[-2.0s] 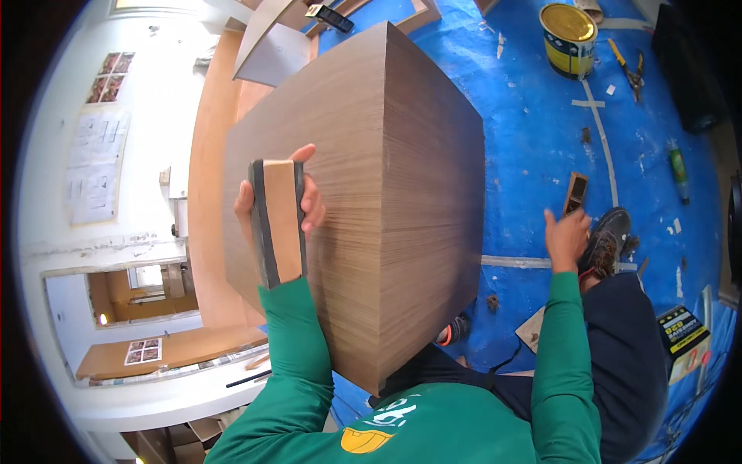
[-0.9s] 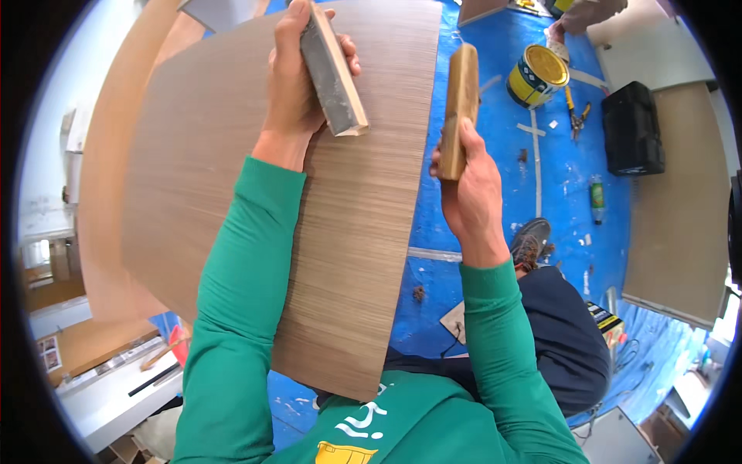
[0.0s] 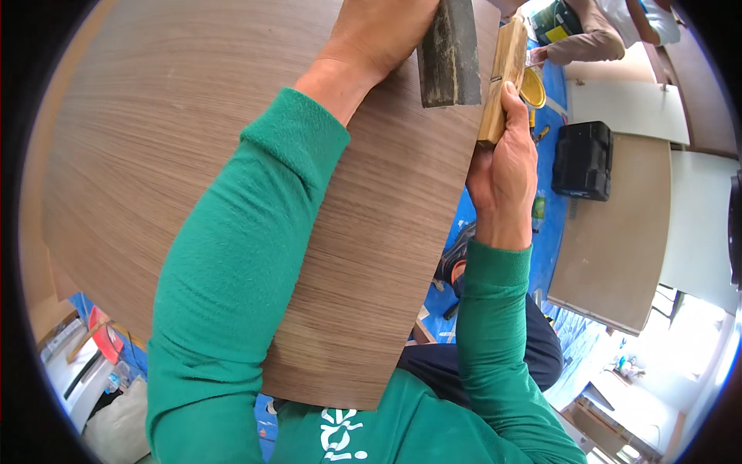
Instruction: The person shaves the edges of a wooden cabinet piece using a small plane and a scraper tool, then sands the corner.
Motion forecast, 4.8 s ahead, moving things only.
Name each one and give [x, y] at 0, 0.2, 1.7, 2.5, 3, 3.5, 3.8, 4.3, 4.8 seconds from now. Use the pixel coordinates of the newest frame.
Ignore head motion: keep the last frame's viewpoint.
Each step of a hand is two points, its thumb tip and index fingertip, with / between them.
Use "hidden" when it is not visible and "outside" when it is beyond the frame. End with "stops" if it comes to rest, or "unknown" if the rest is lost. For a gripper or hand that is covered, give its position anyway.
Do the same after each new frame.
wooden sanding block with gray sandpaper: [449, 49] [450, 51] [390, 17] [535, 242] [403, 358] [421, 303] [473, 146] [466, 139] [507, 205]
small wooden hand plane: [502, 81] [502, 84] [459, 204] [449, 214] [443, 221] stops
left hand: outside outside outside [620, 182]/[560, 148] [415, 76]/[410, 40] [421, 91]/[419, 48] [421, 102]/[419, 58] [414, 98]/[414, 56] [428, 124]/[406, 52]
right hand: [512, 87]/[489, 74] [511, 91]/[489, 77] [441, 213]/[449, 222] [555, 284]/[531, 220] [404, 387]/[404, 328] [413, 334]/[433, 276] [475, 161]/[477, 130] [460, 160]/[471, 127] [492, 228]/[507, 194]

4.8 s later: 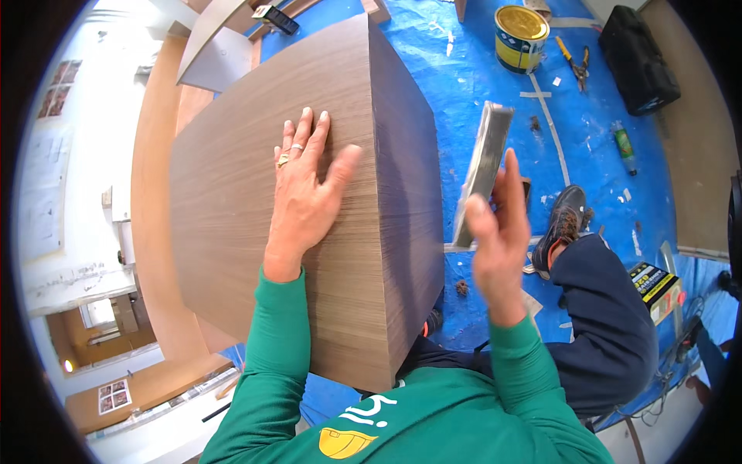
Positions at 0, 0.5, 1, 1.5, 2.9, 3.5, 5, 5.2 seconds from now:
wooden sanding block with gray sandpaper: [483, 174] [377, 175] [373, 166] [375, 113] [357, 18] [478, 26] [375, 303] [442, 185]
left hand: [355, 154]/[322, 114] [322, 83]/[316, 59] [324, 83]/[320, 60] unknown
right hand: [459, 207]/[493, 159] [372, 204]/[393, 151] [375, 199]/[389, 152] [369, 160]/[385, 113] [373, 34]/[386, 21] [493, 28]/[486, 15] [397, 276]/[417, 214] [446, 163]/[463, 139]

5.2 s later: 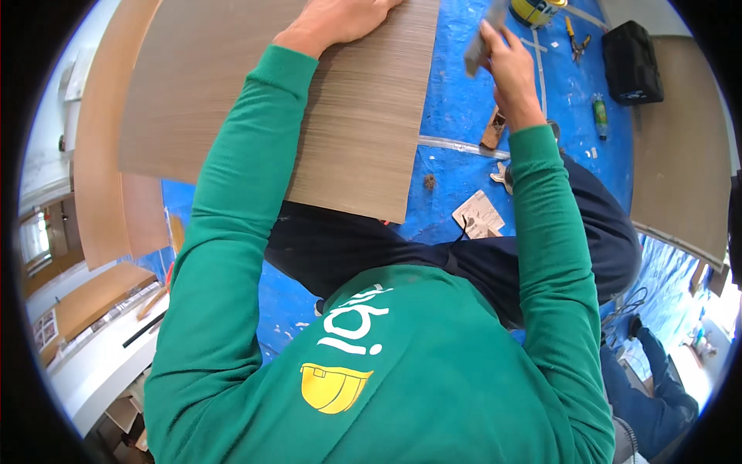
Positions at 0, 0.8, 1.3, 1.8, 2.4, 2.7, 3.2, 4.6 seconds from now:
wooden sanding block with gray sandpaper: [487, 35] [541, 120] [537, 126] stops
small wooden hand plane: [495, 126] [495, 126] [502, 118] [491, 125] [413, 195] [393, 224] [391, 201] [528, 271]
left hand: outside [363, 215]/[371, 141] [371, 233]/[368, 147] [356, 206]/[386, 149] [382, 169]/[403, 114] [385, 175]/[396, 113] [385, 174]/[396, 113] [390, 185]/[369, 124]
right hand: [484, 30]/[492, 31] [529, 116]/[546, 116] [481, 131]/[508, 135] [488, 127]/[479, 136] [443, 163]/[420, 165] [437, 195]/[423, 193] [443, 173]/[432, 188] [478, 244]/[467, 241]

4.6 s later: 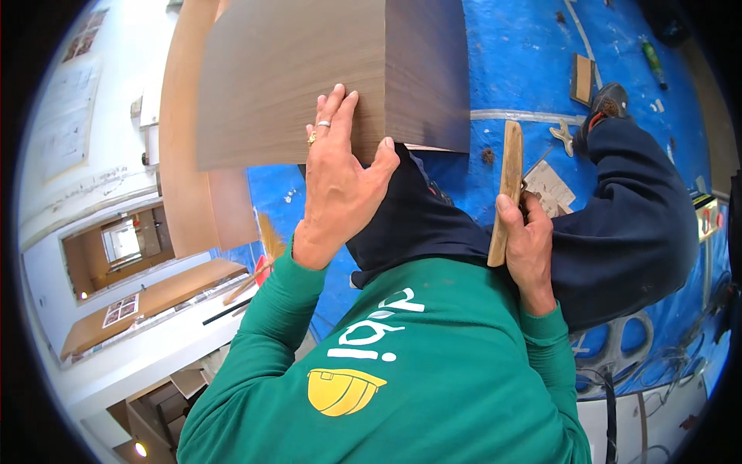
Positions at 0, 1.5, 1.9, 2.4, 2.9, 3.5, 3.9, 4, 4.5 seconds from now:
wooden sanding block with gray sandpaper: [582, 79] [582, 79] [582, 79] [592, 76] [410, 92] [336, 133] [330, 127] [345, 97] [335, 95]
small wooden hand plane: [508, 191] [533, 119] [534, 85] stops
left hand: [384, 141]/[352, 93] outside outside outside outside outside outside outside outside
right hand: [501, 196]/[501, 200] [519, 149]/[538, 144] [550, 107]/[572, 96] [579, 79]/[605, 78] [461, 76]/[465, 71] [406, 134]/[433, 107] [399, 130]/[429, 94] [400, 98]/[434, 64] [403, 101]/[428, 60]

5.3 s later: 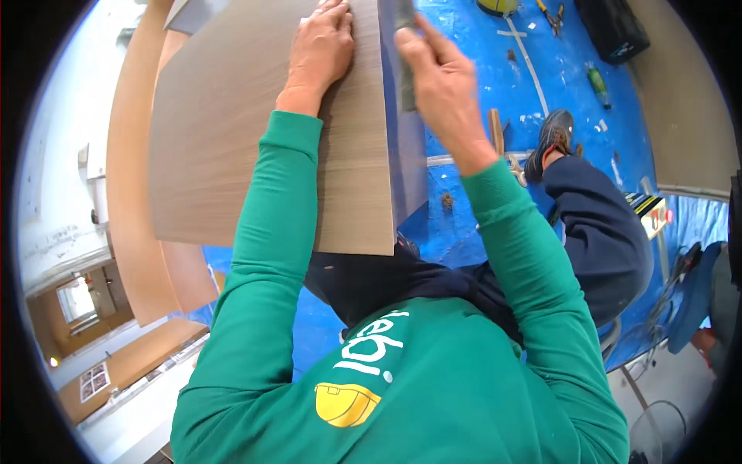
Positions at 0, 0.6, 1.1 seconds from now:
wooden sanding block with gray sandpaper: [406, 52] [502, 187] [393, 154]
left hand: [349, 14]/[348, 1] [377, 279]/[362, 218] [324, 30]/[313, 16]
right hand: [400, 53]/[420, 26] [468, 168]/[473, 137] [381, 183]/[409, 131]

